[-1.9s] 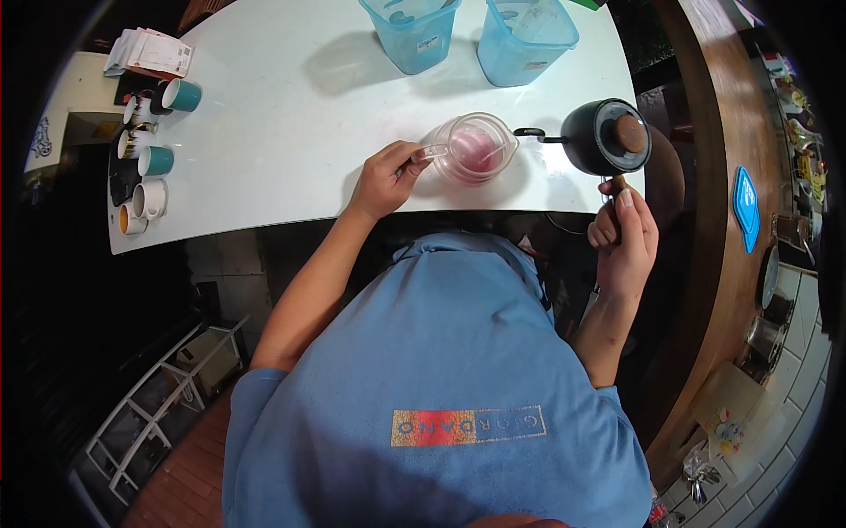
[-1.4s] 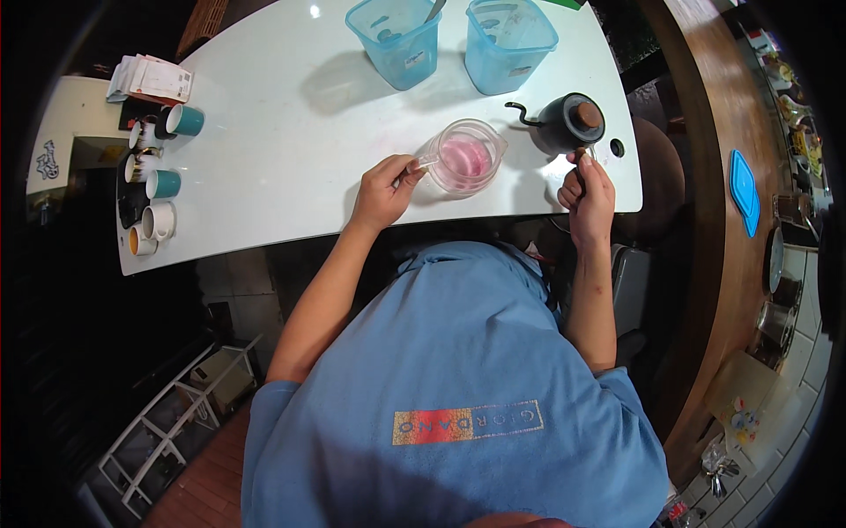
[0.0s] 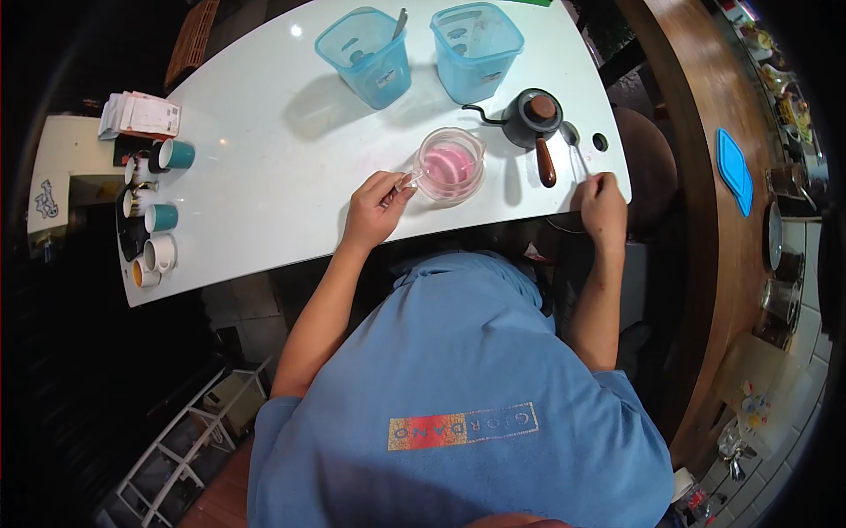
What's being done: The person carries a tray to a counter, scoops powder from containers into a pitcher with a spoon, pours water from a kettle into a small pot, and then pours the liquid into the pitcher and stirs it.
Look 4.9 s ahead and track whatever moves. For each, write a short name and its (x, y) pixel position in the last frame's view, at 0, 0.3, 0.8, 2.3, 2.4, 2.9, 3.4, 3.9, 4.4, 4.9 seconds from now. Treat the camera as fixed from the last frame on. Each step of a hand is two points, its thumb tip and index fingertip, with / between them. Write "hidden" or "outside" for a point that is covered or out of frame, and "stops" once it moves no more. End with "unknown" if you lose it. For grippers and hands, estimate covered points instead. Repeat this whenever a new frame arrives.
small metal spoon: (576, 150) (628, 144) (463, 151) (459, 163) (452, 150) (465, 165) (462, 141) (468, 145) (475, 153) (476, 160)
right hand: (590, 171)/(596, 178) (665, 156)/(656, 150) (478, 164)/(469, 148) (465, 157)/(456, 149) (463, 153)/(457, 145) (465, 157)/(461, 151) (469, 141)/(462, 132) (471, 143)/(467, 135) stops

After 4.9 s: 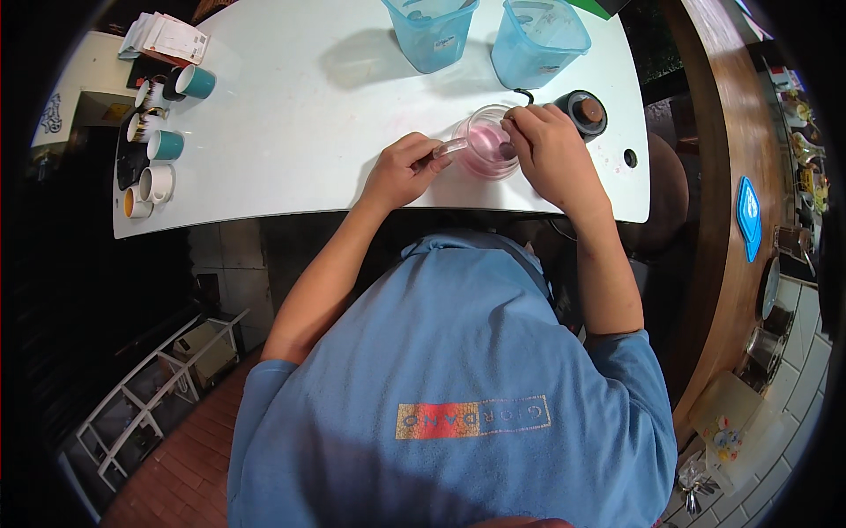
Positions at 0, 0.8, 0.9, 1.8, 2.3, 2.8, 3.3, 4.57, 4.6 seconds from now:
long large metal spoon: hidden (468, 2) (468, 2) (464, 2) (453, 1) (453, 1) (453, 1) (587, 114) (591, 125)
right hand: (515, 125)/(511, 121) (526, 116)/(526, 110) (527, 115)/(528, 102) outside outside outside outside (672, 117)/(656, 111) (667, 135)/(653, 126)

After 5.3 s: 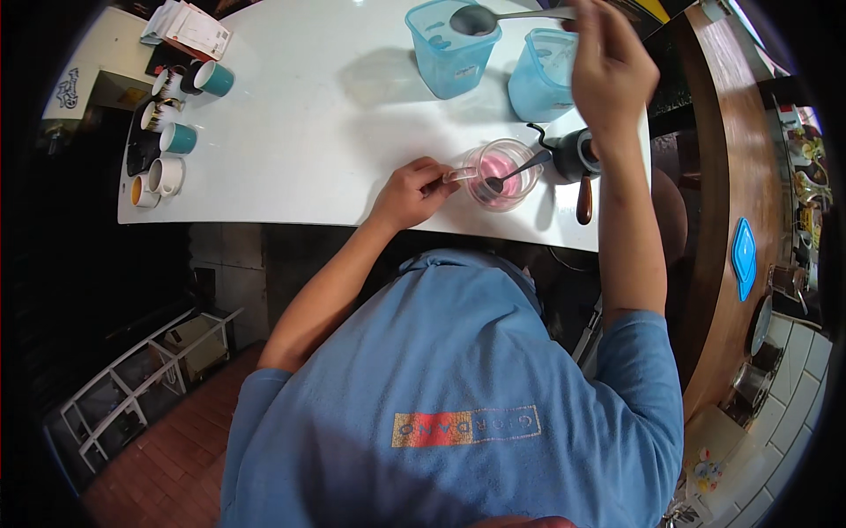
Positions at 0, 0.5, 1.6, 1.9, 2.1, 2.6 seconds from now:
long large metal spoon: (525, 15) (467, 31) (473, 32) (502, 13) (544, 10) (597, 164)
right hand: (575, 1)/outside (473, 0)/(481, 2) outside/(500, 5) outside outside (667, 187)/(659, 179)

